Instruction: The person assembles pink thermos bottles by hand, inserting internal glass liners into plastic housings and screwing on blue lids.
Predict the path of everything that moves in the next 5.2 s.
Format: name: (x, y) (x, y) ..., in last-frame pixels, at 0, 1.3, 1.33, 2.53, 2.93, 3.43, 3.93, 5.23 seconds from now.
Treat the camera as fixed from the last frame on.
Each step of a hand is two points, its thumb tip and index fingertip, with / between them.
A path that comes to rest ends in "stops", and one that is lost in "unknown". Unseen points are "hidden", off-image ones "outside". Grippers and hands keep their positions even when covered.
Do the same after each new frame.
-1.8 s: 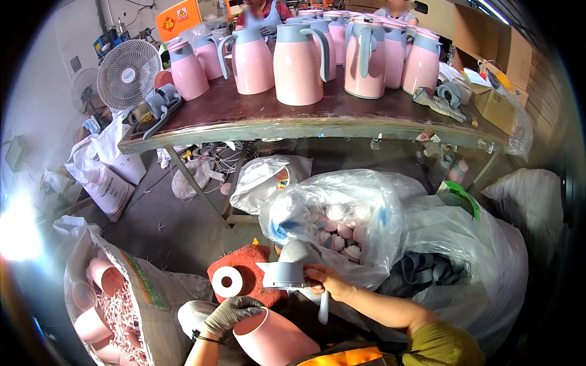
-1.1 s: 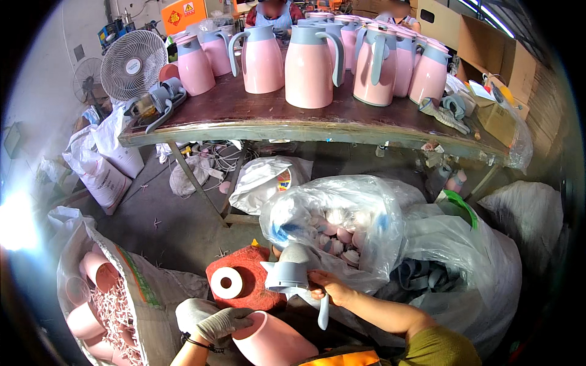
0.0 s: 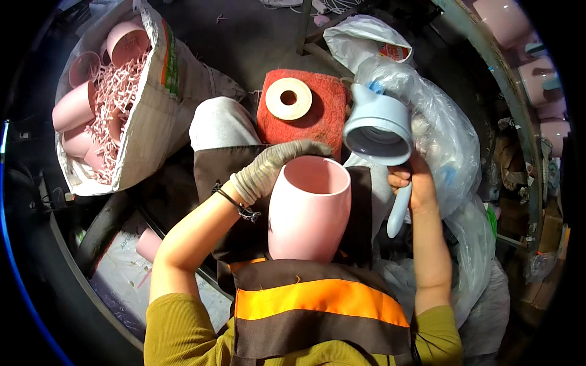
pink thermos housing: (309, 210) (307, 220) (307, 220) (310, 228) (336, 199) (300, 105) (314, 117) (318, 117)
blue lid with spout and handle: (378, 128) (316, 159) (316, 159) (332, 166) (391, 146) (326, 70) (353, 77) (359, 80)
round wooden block with hole: (288, 98) (288, 98) (288, 98) (288, 98) (295, 99) (221, 25) (331, 50) (352, 49)
left hand: (310, 154)/(327, 152) (311, 167)/(321, 150) (312, 168)/(321, 150) (311, 148)/(325, 148) (310, 120)/(303, 80) (255, 38)/(220, 1) (347, 85)/(341, 21) (386, 65)/(386, 5)
right hand: (408, 145)/(399, 150) (350, 157)/(350, 147) (350, 157)/(349, 147) (350, 208)/(331, 138) (398, 197)/(398, 111) (336, 110)/(337, 35) (364, 111)/(370, 62) (367, 110)/(375, 84)

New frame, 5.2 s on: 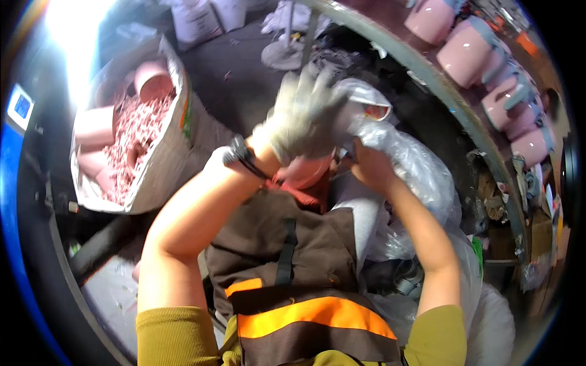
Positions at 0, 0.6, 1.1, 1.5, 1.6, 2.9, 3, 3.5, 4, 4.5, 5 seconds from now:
pink thermos housing: (307, 168) (493, 96) (452, 39) hidden hidden hidden hidden hidden hidden (460, 46) (460, 46)
blue lid with spout and handle: (339, 137) (528, 71) (475, 19) hidden hidden hidden hidden hidden hidden (476, 24) (476, 24)
round wooden block with hole: (328, 114) (299, 162) stops
pink thermos housing: (158, 258) (158, 258) (158, 258) (162, 283) (164, 283) (261, 219) (241, 232) (278, 246) (316, 249) (329, 245) (322, 243)
small pink plastic sprue: hidden hidden hidden hidden hidden (289, 194) (278, 211) hidden hidden hidden hidden
left hand: (351, 123)/(350, 80) (311, 173)/(305, 142) (181, 178)/(181, 172) (147, 263)/(143, 267) (151, 265)/(148, 271) (270, 211)/(256, 200) (236, 210)/(216, 206) (250, 216)/(252, 215) (300, 209)/(306, 208) (306, 208)/(308, 206) (306, 206)/(305, 204)
right hand: (345, 161)/(352, 139) (528, 109)/(537, 98) (477, 61)/(483, 54) (397, 122)/(394, 111) (392, 123)/(389, 112) (303, 204)/(303, 192) (314, 213)/(320, 203) (344, 135)/(337, 129) (387, 280)/(388, 282) (379, 267)/(380, 257) (396, 275)/(396, 266)

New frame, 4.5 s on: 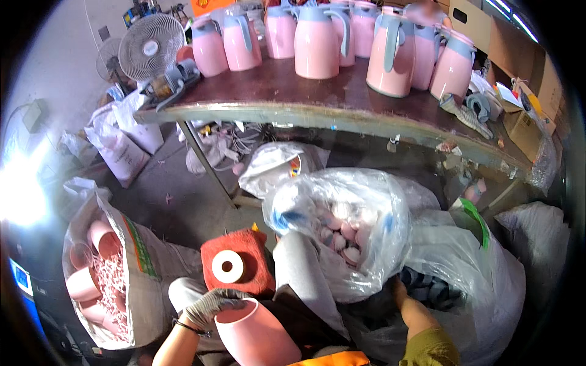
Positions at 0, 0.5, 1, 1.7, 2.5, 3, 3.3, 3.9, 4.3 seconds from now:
pink thermos housing: (257, 335) (262, 331) (244, 342) (247, 341) (246, 342) (249, 343) (254, 346) (258, 351) (253, 349)
blue lid with spout and handle: hidden (393, 298) (265, 274) (238, 290) (236, 296) (237, 297) (241, 301) stops
left hand: (241, 307)/(245, 302) (248, 301)/(251, 298) (215, 286)/(249, 293) (226, 300)/(239, 295) (211, 302)/(240, 292) (219, 309)/(242, 293) (230, 313)/(245, 296) (234, 321)/(247, 299) (236, 320)/(249, 306)
right hand: (387, 289)/(383, 281) (391, 299)/(387, 292) (296, 271)/(297, 245) (258, 274)/(255, 275) (254, 283)/(255, 278) (258, 287)/(259, 281) (263, 292)/(263, 285) (259, 326)/(247, 294) (253, 329)/(247, 300)

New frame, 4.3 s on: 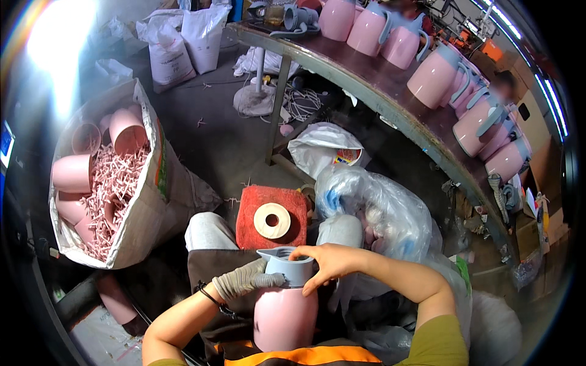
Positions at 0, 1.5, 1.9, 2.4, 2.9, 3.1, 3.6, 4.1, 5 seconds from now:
pink thermos housing: (286, 318) (286, 308) stops
left hand: (284, 282)/(291, 270) (286, 279)/(292, 257) (280, 272)/(286, 256) (284, 273)/(288, 254) (288, 272)/(291, 253) (287, 273)/(291, 255) (286, 273)/(290, 257) (285, 274)/(289, 255) (279, 261)/(287, 245)
right hand: (304, 296)/(293, 263) (304, 289)/(295, 261) (296, 286)/(286, 258) (296, 284)/(289, 259) (298, 282)/(292, 257) (299, 283)/(293, 259) (299, 285)/(292, 259) (300, 285)/(292, 258) (293, 280)/(288, 253)

